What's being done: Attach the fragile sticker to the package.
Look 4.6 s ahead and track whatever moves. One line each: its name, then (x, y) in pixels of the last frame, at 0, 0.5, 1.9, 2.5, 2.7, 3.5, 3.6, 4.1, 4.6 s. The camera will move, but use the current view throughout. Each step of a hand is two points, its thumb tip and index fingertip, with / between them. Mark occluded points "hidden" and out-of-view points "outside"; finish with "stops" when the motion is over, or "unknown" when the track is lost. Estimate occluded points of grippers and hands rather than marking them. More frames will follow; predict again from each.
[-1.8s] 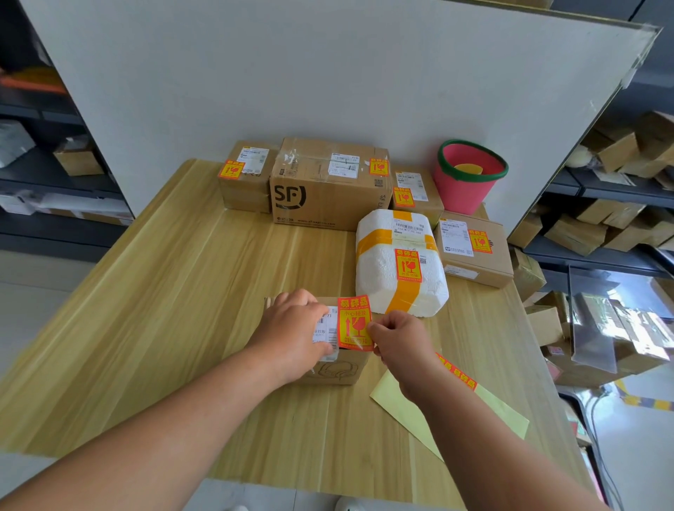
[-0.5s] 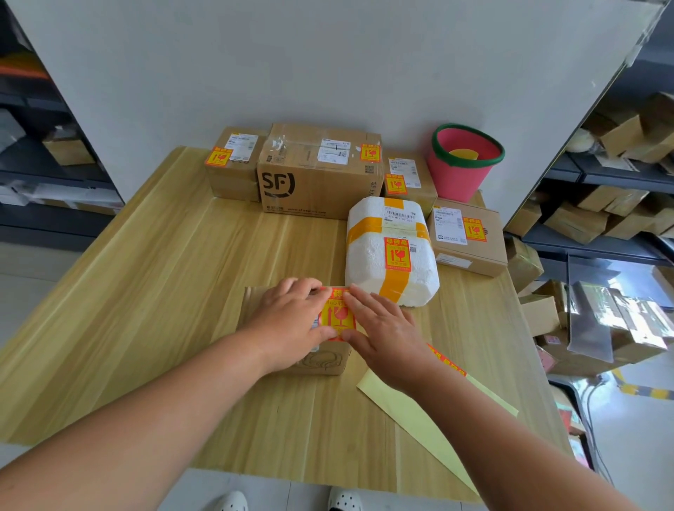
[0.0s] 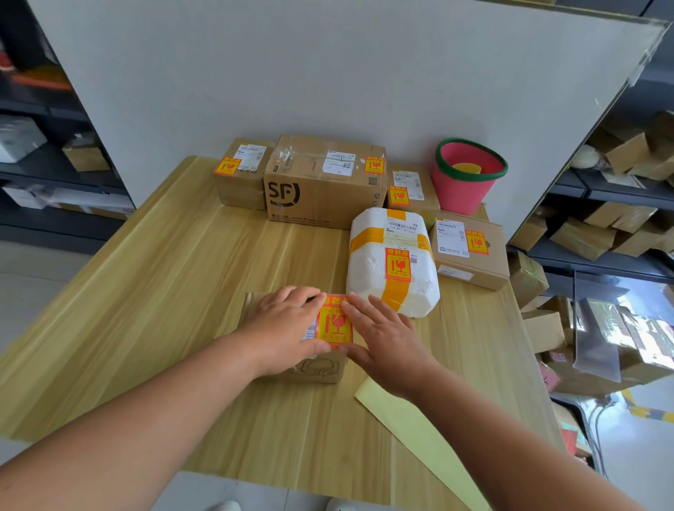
small tall cardboard box with white label: (300, 341) (303, 340) (274, 269) (175, 176) (176, 152) (208, 143) (205, 141) stops
red and yellow fragile sticker: (334, 321) (333, 322) (299, 248) (188, 152) (187, 130) (219, 121) stops
left hand: (334, 338)/(328, 284) (328, 315)/(328, 279) (257, 268)/(215, 209) (147, 163)/(129, 136) (151, 140)/(134, 111) (190, 131)/(165, 104) (190, 131)/(158, 96) (229, 163)/(221, 126) (332, 232)/(324, 192)
right hand: (338, 342)/(342, 296) (339, 321)/(336, 289) (292, 260)/(307, 219) (179, 160)/(187, 140) (180, 138)/(183, 120) (212, 119)/(223, 114) (213, 119)/(229, 111) (249, 160)/(258, 142) (355, 243)/(369, 219)

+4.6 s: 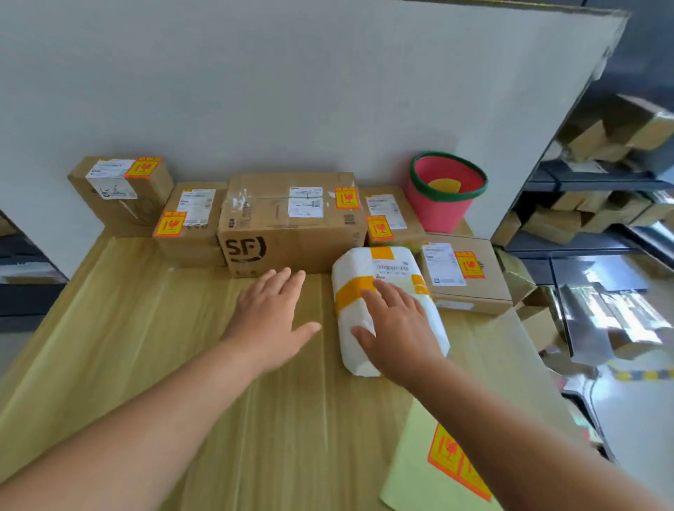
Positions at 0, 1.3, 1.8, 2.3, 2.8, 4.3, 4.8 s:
flat cardboard mailer box: (465, 274) (465, 274) (465, 274) (465, 274) (480, 274) (260, 318) (280, 305)
left hand: (322, 315)/(301, 260) (434, 368)/(410, 312) (477, 352)/(458, 298) (469, 304)/(450, 270) (473, 296)/(456, 281) (228, 361)/(202, 319) (246, 345)/(228, 309)
right hand: (352, 322)/(361, 283) (453, 360)/(459, 320) (501, 343)/(515, 314) (499, 292)/(504, 298) (525, 287)/(529, 290) (294, 339)/(308, 328) (299, 346)/(328, 322)

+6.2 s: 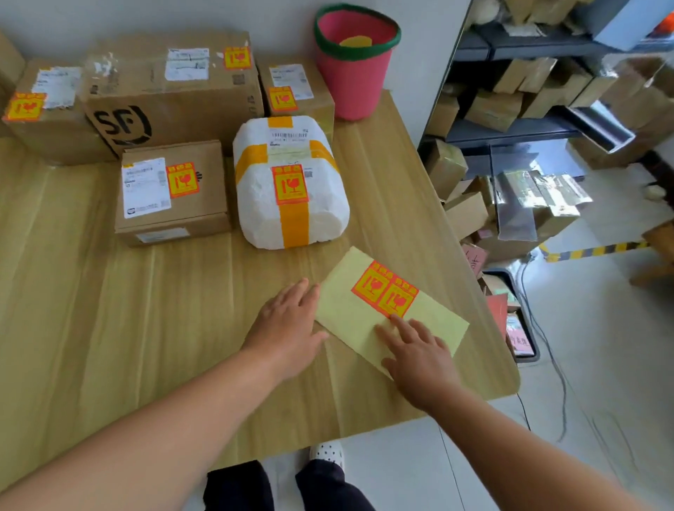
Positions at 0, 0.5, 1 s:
yellow backing sheet with fragile stickers: (390, 311) (419, 286) (395, 200)
left hand: (331, 322)/(317, 272) (377, 287)/(369, 242) (363, 258)/(361, 211)
right hand: (382, 352)/(378, 318) (405, 327)/(415, 293) (383, 230)/(392, 208)

